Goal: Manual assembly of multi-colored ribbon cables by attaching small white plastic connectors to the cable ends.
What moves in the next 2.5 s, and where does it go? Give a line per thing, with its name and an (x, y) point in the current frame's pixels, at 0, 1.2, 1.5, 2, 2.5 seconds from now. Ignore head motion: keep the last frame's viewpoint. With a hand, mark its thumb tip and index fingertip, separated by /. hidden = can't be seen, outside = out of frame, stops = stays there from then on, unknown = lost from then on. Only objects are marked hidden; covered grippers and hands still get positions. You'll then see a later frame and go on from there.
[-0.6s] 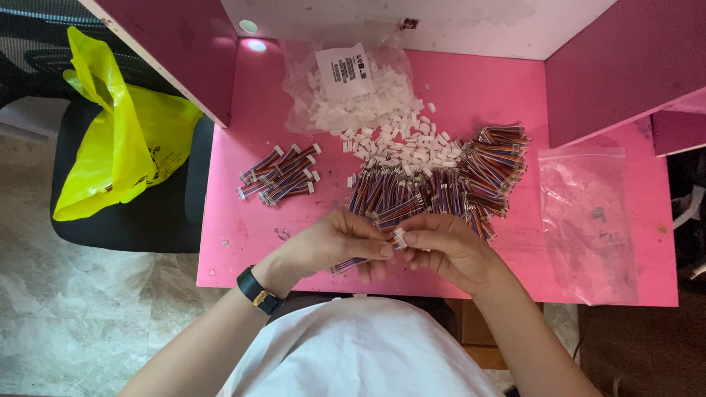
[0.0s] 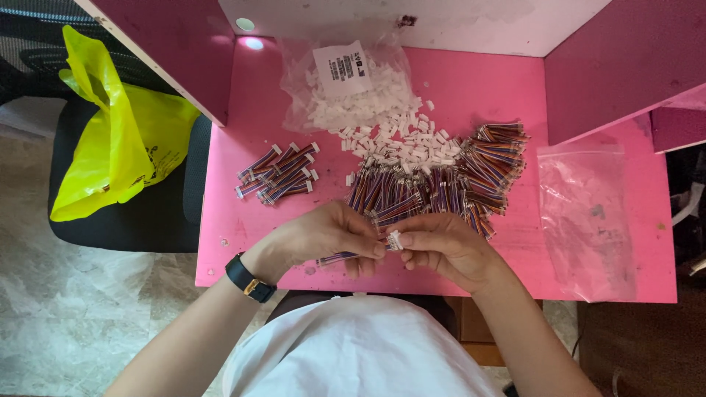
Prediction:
multi-colored ribbon cable: (351, 253) (354, 244) (356, 245) (361, 232) (354, 232)
small white plastic connector: (394, 240) (386, 236) (387, 233) (384, 233) (378, 233)
left hand: (380, 249)/(381, 253) (376, 248)/(378, 247) (373, 238)/(378, 245) (366, 238)/(376, 242) (361, 240)/(363, 253)
right hand: (409, 242)/(397, 230) (391, 244)/(389, 231) (391, 239)/(391, 228) (385, 241)/(386, 229) (377, 240)/(376, 231)

